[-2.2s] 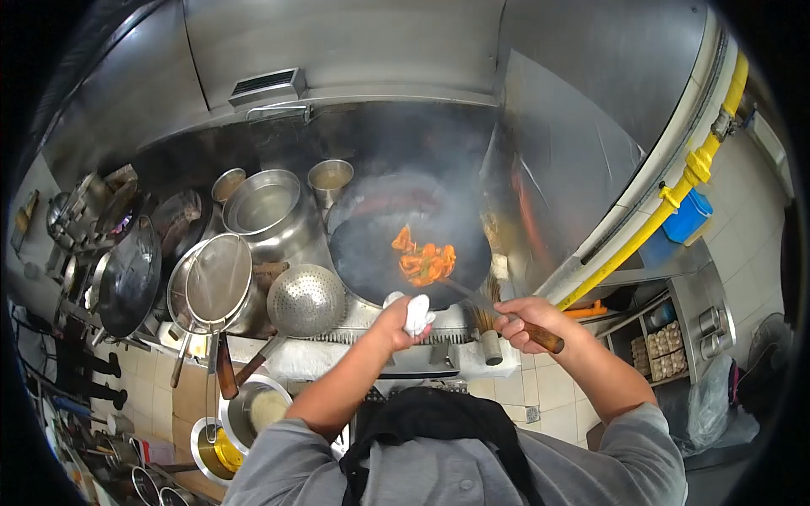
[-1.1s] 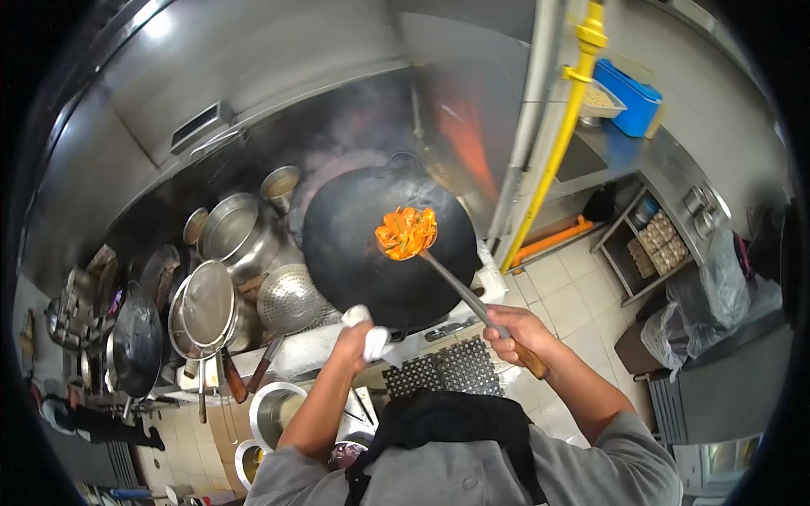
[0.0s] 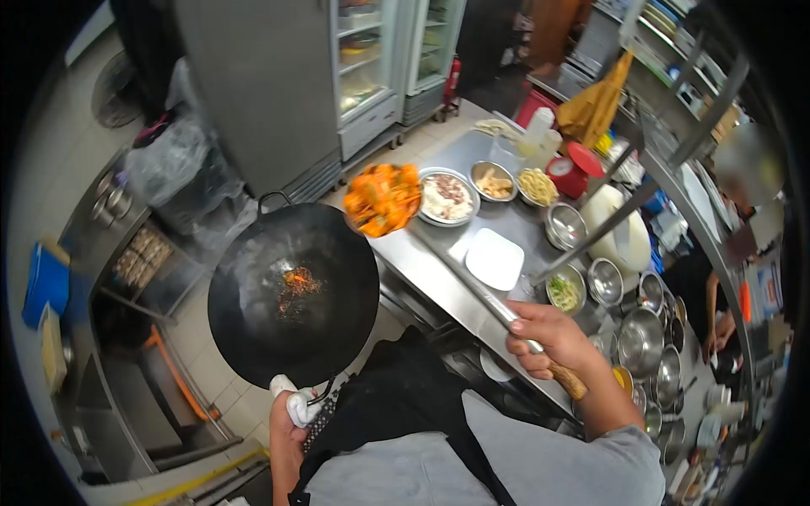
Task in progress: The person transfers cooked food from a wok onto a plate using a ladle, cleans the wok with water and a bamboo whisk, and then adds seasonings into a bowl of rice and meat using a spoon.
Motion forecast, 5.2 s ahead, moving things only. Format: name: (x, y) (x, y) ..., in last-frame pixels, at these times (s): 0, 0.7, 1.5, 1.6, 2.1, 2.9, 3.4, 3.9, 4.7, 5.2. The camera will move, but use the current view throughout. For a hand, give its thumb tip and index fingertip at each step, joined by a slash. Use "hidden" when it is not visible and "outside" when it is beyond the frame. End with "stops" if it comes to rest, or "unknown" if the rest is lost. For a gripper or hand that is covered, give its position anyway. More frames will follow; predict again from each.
black wok: (294, 297) (279, 303) (273, 331) (274, 331) (282, 331) (293, 349) (292, 349) (277, 339) (304, 356) (303, 354)
steel ladle with wooden handle: (462, 275) (527, 315) (531, 311) (534, 312) (541, 305) (537, 305) (533, 316) (360, 332) (392, 366) (527, 319)
white cloth: (299, 402) (271, 395) (269, 413) (270, 413) (276, 412) (287, 423) (288, 422) (290, 415) (300, 416) (300, 410)
orange stir-fried food: (382, 199) (502, 253) (499, 252) (498, 253) (491, 258) stops
left hand: (294, 392)/(300, 384) (270, 380)/(272, 382) (265, 396)/(270, 397) (266, 396)/(269, 398) (272, 395)/(274, 397) (282, 406)/(291, 407) (284, 405)/(290, 407) (287, 405)/(288, 403) (297, 403)/(299, 406) (293, 396)/(300, 398)
right hand: (515, 327)/(491, 311) (523, 370)/(535, 347) (518, 370)/(534, 348) (521, 372)/(537, 350) (538, 375)/(553, 349) (534, 383)/(551, 351) (534, 391)/(549, 360) (389, 376)/(389, 349) (471, 436)/(449, 408) (533, 399)/(548, 363)

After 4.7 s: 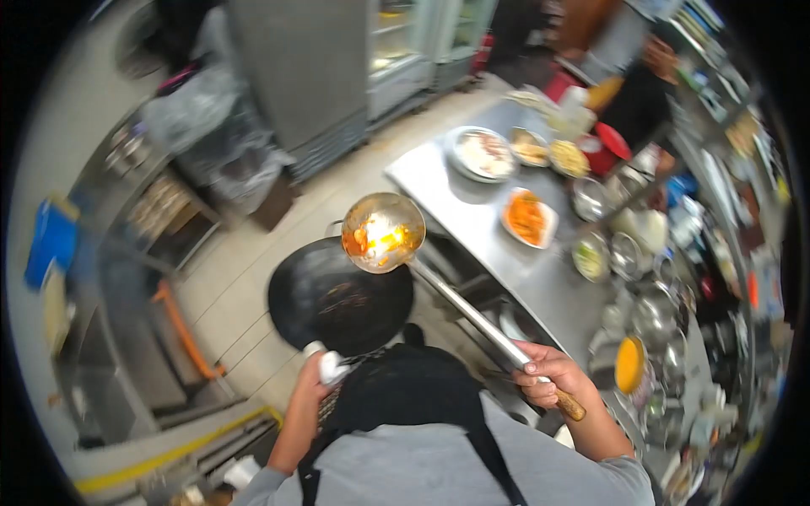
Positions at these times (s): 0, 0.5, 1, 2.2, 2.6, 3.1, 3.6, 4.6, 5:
black wok: (339, 299) (334, 297) (325, 314) outside outside stops
steel ladle with wooden handle: (453, 297) (568, 269) (573, 273) outside hidden hidden hidden outside hidden
white cloth: (329, 364) (328, 359) (323, 368) outside outside outside outside (328, 494) outside
left hand: (326, 350)/(328, 353) (322, 343)/(328, 346) (320, 356)/(325, 357) outside outside outside outside (326, 500)/(315, 492) outside
right hand: (530, 369)/(505, 343) (570, 347)/(585, 313) (566, 347)/(583, 317) (293, 478)/(263, 489) outside outside outside outside unknown

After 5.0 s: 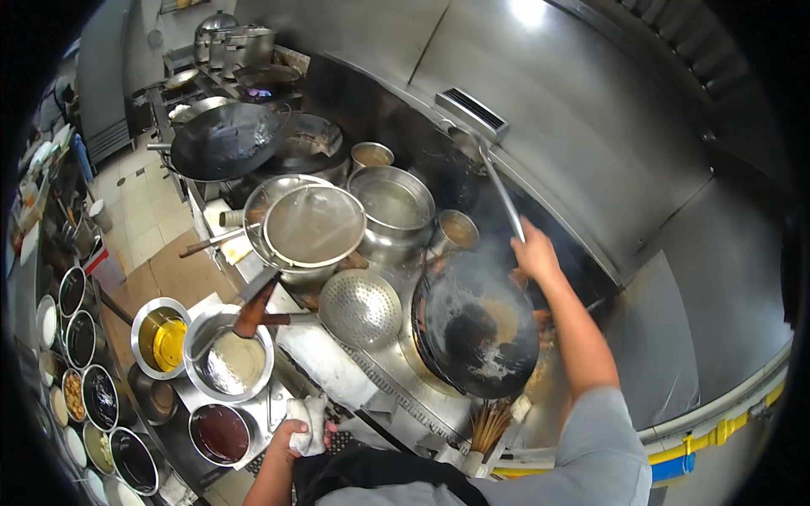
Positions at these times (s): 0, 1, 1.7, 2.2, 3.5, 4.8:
steel ladle with wooden handle: (499, 190) (401, 223) (518, 343) (501, 367) (469, 342) (436, 342)
white cloth: (306, 424) (276, 386) (424, 414) (470, 398) (440, 371) (400, 374)
bamboo whisk: (485, 434) (485, 434) (485, 434) (491, 433) (495, 348) (517, 332)
steel swivel faucet: (463, 132) (450, 144) stops
left hand: (302, 429)/(328, 417) (282, 391)/(298, 357) (425, 400)/(446, 403) (469, 380)/(487, 399) (446, 358)/(448, 371) (390, 387)/(389, 363)
right hand: (516, 242)/(521, 220) (414, 230)/(420, 235) (542, 379)/(526, 374) (469, 456)/(489, 456) (517, 353)/(524, 344) (526, 348)/(527, 344)

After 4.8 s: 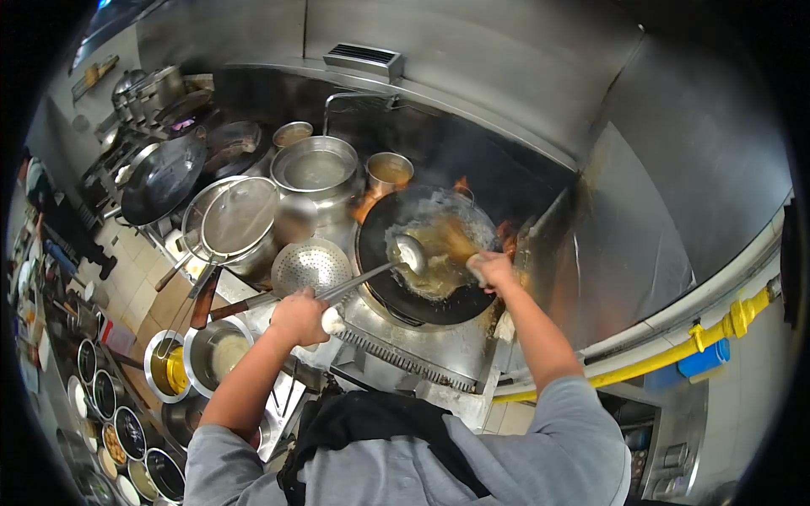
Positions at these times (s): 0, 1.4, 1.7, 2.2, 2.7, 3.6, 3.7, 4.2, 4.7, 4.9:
steel ladle with wooden handle: (356, 280) (325, 175) (373, 172) (522, 203) (546, 215) (314, 180) (307, 179) (412, 148) (533, 208) (553, 224)
white cloth: (330, 320) (295, 178) (328, 175) (483, 188) (517, 246) (287, 184) (279, 183) (360, 144) (504, 193) (531, 215)
bamboo whisk: (463, 248) (509, 331) (507, 345) (520, 367) (525, 367) (511, 347) (509, 347) (526, 325) (529, 352) (527, 363)
left hand: (323, 335)/(319, 312) (291, 167)/(298, 173) (327, 161)/(336, 172) (488, 181)/(491, 193) (522, 231)/(520, 242) (283, 174)/(289, 178) (275, 176)/(283, 180) (361, 135)/(368, 143) (503, 182)/(510, 193) (532, 199)/(539, 213)
right hand: (473, 261)/(476, 257) (528, 368)/(526, 359) (520, 383)/(518, 372) (521, 405)/(520, 390) (520, 408)/(523, 393) (509, 381)/(522, 371) (506, 381)/(521, 370) (516, 353)/(524, 344) (519, 381)/(519, 379) (520, 397)/(523, 391)

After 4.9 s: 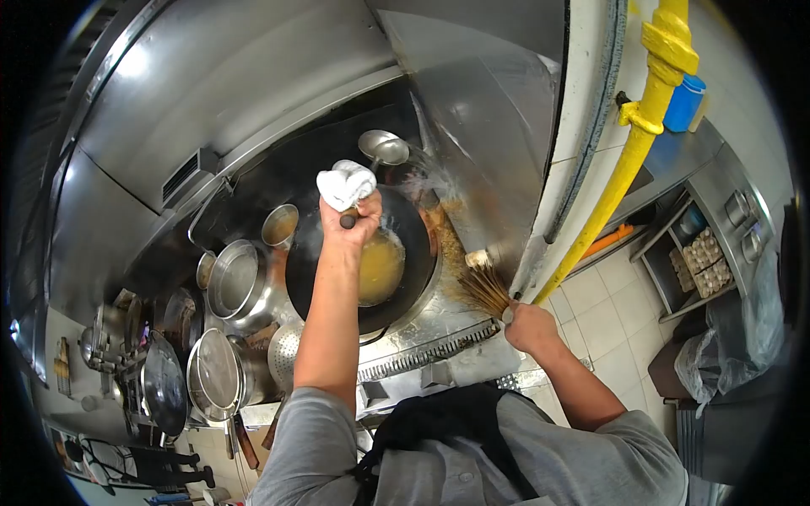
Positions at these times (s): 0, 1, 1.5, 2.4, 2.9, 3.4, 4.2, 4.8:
steel ladle with wooden handle: (373, 167) (235, 291) (222, 286) (365, 182) (368, 173) (254, 217) (230, 333) (290, 367)
white cloth: (346, 185) (226, 305) (199, 318) (325, 199) (370, 225) (261, 284) (262, 379) (315, 412)
bamboo whisk: (489, 293) (477, 297) (476, 298) (495, 293) (491, 292) (484, 292) (423, 267) (309, 286)
left hand: (333, 172)/(348, 176) (221, 299)/(229, 300) (191, 317)/(198, 313) (316, 188)/(329, 191) (364, 210)/(371, 216) (252, 275)/(259, 274) (266, 379)/(259, 371) (324, 420)/(313, 410)
right hand: (516, 323)/(517, 312) (504, 328)/(504, 303) (503, 326)/(504, 305) (524, 325)/(521, 304) (521, 323)/(519, 300) (512, 318)/(513, 298) (456, 295)/(462, 259) (327, 296)/(330, 278)

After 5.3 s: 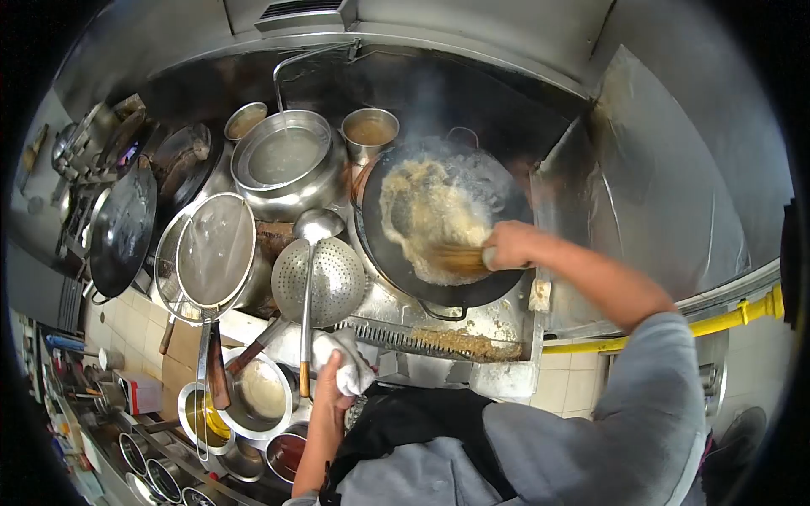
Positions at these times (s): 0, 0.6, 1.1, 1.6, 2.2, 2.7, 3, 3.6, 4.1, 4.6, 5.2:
black wok: (447, 224) (447, 221) (429, 229) (446, 224) (447, 231) (445, 222) (484, 247) (440, 232) (444, 226) stops
white cloth: (346, 362) (439, 313) (386, 312) (390, 309) (375, 308) (340, 280) (386, 299) (380, 303) (404, 301) (405, 312) (302, 404)
bamboo whisk: (461, 259) (486, 207) (542, 220) (555, 208) (553, 230) (550, 266) (552, 309) (525, 341) (531, 327) (527, 356) (494, 338)
left hand: (338, 353)/(351, 349) (445, 300)/(447, 301) (392, 308)/(395, 309) (397, 312)/(395, 310) (384, 316)/(379, 306) (345, 289)/(342, 270) (381, 315)/(377, 272) (385, 301)/(379, 305) (409, 296)/(405, 301) (415, 302)/(412, 307) (299, 392)/(301, 388)
right hand: (490, 259)/(491, 251) (500, 219)/(502, 210) (562, 240)/(559, 216) (562, 222)/(570, 224) (560, 241)/(571, 250) (565, 291)/(574, 283) (555, 336)/(557, 331) (554, 350)/(549, 328) (553, 345)/(550, 336) (546, 363)/(548, 356) (324, 351)/(333, 335)

